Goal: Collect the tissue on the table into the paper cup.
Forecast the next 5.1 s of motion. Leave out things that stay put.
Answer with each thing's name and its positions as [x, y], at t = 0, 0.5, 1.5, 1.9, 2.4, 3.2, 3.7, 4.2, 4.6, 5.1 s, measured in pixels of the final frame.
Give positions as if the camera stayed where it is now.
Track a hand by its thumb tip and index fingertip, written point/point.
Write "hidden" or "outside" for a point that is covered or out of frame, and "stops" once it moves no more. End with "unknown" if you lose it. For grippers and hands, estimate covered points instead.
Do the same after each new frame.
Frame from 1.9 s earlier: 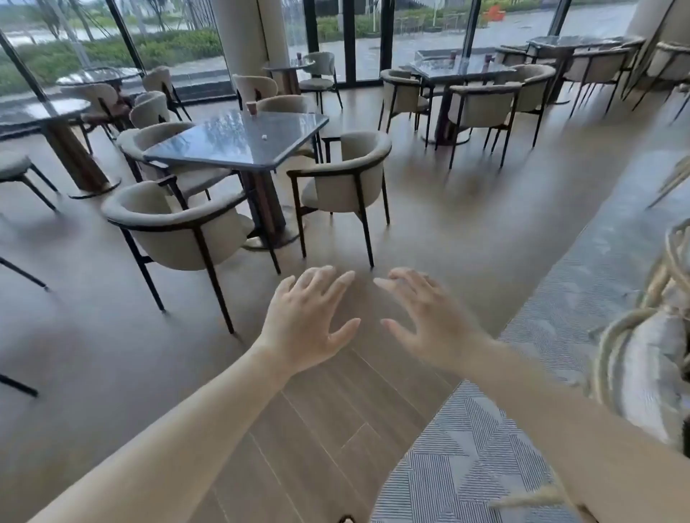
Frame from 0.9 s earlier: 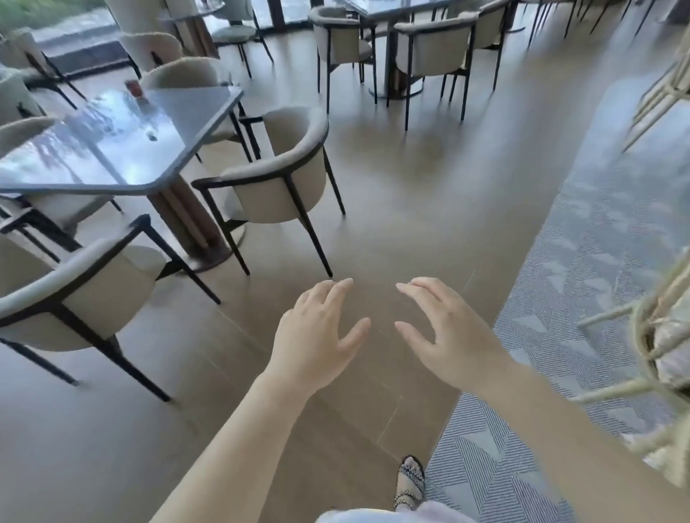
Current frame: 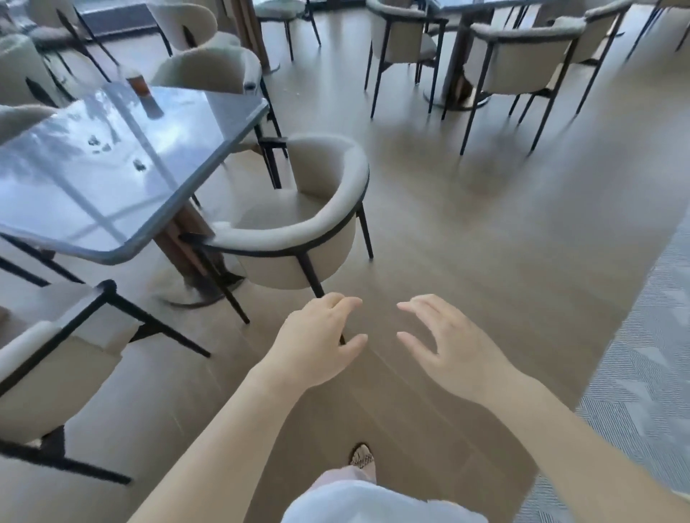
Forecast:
left hand: [369, 329]/[364, 292] [435, 195]/[434, 176] [424, 47]/[418, 40] [381, 35]/[372, 31] [349, 14]/[338, 11] [256, 32]/[247, 35] [214, 56]/[203, 60] [176, 70]/[162, 77] [163, 90]/[153, 99] [143, 121]/[135, 129]
right hand: [401, 332]/[397, 306] [447, 195]/[445, 183] [432, 56]/[427, 49] [387, 38]/[380, 34] [351, 15]/[343, 12] [258, 28]/[250, 30] [211, 48]/[202, 53] [172, 67]/[165, 74] [159, 88]/[152, 97] [136, 119]/[130, 127]

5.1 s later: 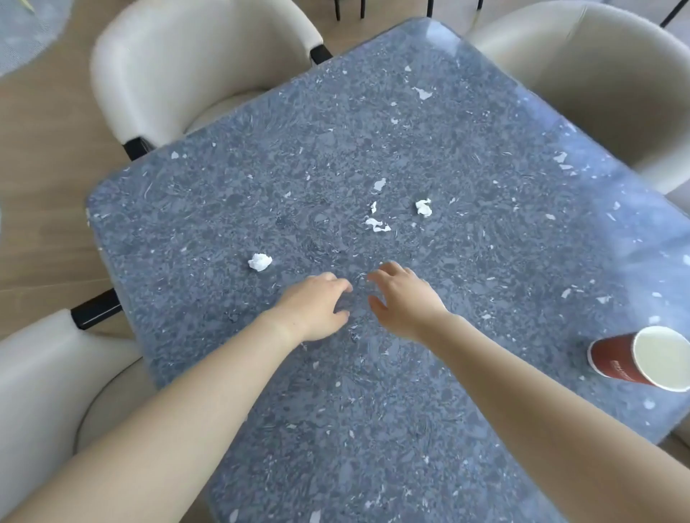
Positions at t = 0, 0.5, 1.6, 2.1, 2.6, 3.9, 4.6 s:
red paper cup: [641, 358] [641, 358] [641, 358] [641, 358] [641, 358] [641, 358] [615, 382]
torn white tissue shreds: [377, 224] [377, 224] [415, 225] [359, 270] [328, 282] outside hidden
left hand: [351, 306]/[353, 283] [351, 240]/[347, 207] [386, 251]/[385, 218] [331, 281]/[333, 254] [263, 280]/[283, 265] [659, 369]/outside [655, 409]/[648, 396]
right hand: [371, 292]/[368, 275] [374, 232]/[372, 202] [421, 222]/[413, 222] [362, 266]/[352, 268] [328, 279]/[316, 281] outside [673, 435]/[675, 422]

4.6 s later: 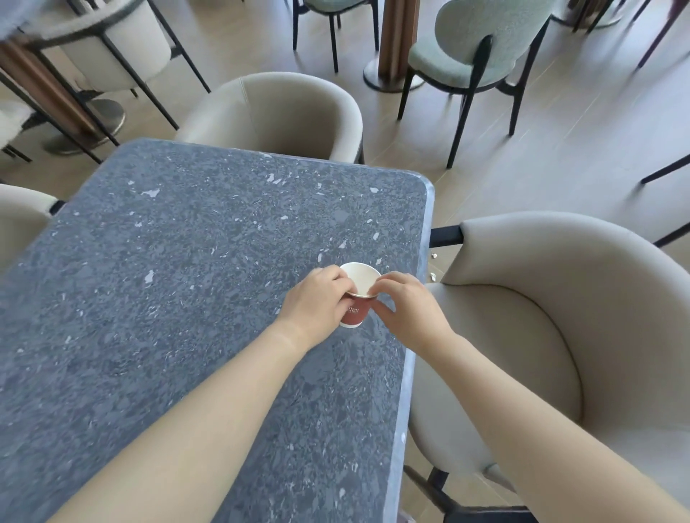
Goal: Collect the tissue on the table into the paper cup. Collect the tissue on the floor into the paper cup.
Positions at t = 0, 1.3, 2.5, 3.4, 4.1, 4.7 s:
red paper cup: [357, 293] outside outside outside outside [635, 79]
left hand: [352, 297]/[351, 291] outside outside outside outside [675, 58]/[669, 52]
right hand: [372, 302]/[370, 294] outside outside outside outside outside/[687, 46]

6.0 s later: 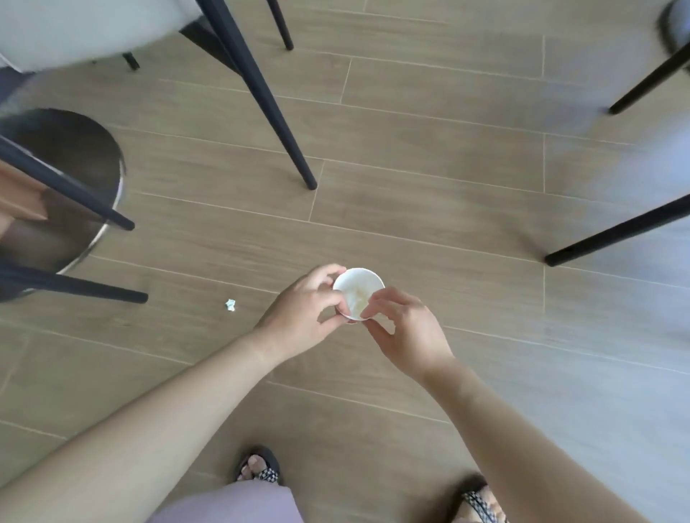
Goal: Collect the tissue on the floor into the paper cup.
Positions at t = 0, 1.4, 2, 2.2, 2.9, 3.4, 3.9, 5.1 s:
red paper cup: [358, 294] [346, 323] [335, 314] [320, 313] [276, 318] [283, 320] [285, 319] [300, 298]
twisted white tissue scrap: [257, 339] [257, 339] [257, 339] [257, 341] [254, 345] [252, 318] hidden hidden
small crumpled tissue scrap: [231, 305] [231, 305] [231, 305] [231, 305] [231, 305] [231, 305] [231, 305] [283, 286]
left hand: [346, 320]/[343, 320] [304, 331]/[313, 323] [330, 322]/[334, 302] [303, 318]/[304, 300] [251, 351]/[254, 335] [248, 320]/[252, 318] [266, 319]/[267, 308] [285, 293]/[290, 284]
right hand: [366, 324]/[363, 319] [355, 339]/[350, 335] [344, 327]/[341, 328] [332, 326]/[328, 327] [288, 330]/[284, 331] [295, 332]/[292, 332] [297, 330]/[293, 330] [312, 317]/[305, 315]

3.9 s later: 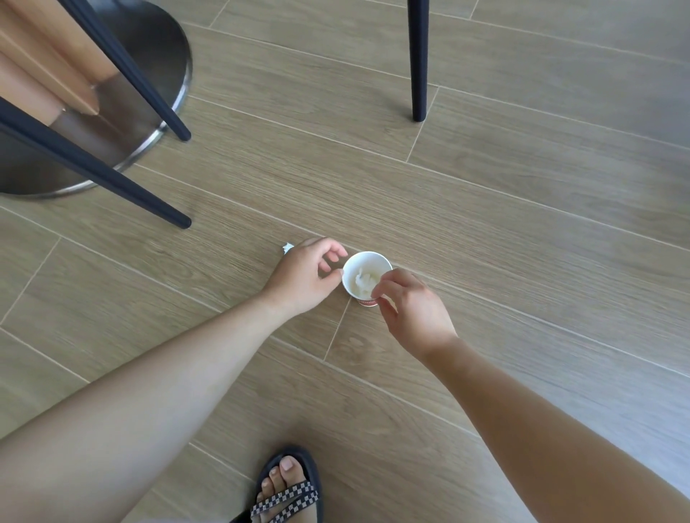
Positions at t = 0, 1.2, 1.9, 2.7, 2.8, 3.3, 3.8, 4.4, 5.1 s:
red paper cup: [367, 277] [421, 237] hidden hidden hidden hidden hidden hidden hidden
small crumpled tissue scrap: [287, 248] [396, 213] hidden hidden hidden hidden hidden hidden hidden
left hand: [340, 271]/[344, 257] [397, 223]/[411, 209] unknown
right hand: [382, 297]/[375, 296] [435, 273]/[426, 267] unknown

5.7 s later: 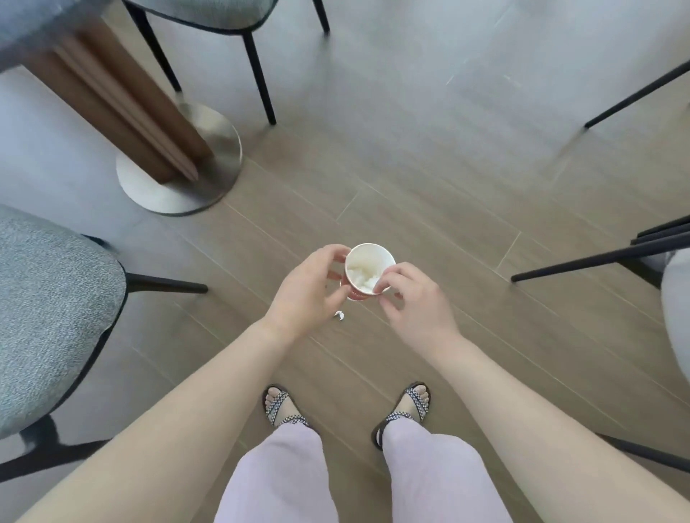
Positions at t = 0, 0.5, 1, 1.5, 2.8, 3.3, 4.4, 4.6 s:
red paper cup: [369, 270] [353, 286] [350, 293] [353, 293] [335, 286] [325, 283] [341, 282] [341, 277]
thin white tissue strip: [292, 291] [292, 291] [292, 291] [292, 291] [292, 291] [296, 287] [341, 279] [342, 274]
left hand: [351, 286]/[354, 257] [346, 297]/[344, 280] [339, 312]/[335, 292] [336, 316]/[341, 309] [324, 288]/[324, 283] [304, 302]/[302, 289] [328, 288]/[331, 268] [333, 289]/[332, 265]
right hand: [383, 297]/[377, 293] [356, 297]/[355, 295] [354, 303]/[353, 302] [358, 303]/[357, 302] [340, 295]/[337, 295] [331, 293]/[328, 293] [346, 291]/[344, 289] [345, 286]/[343, 285]

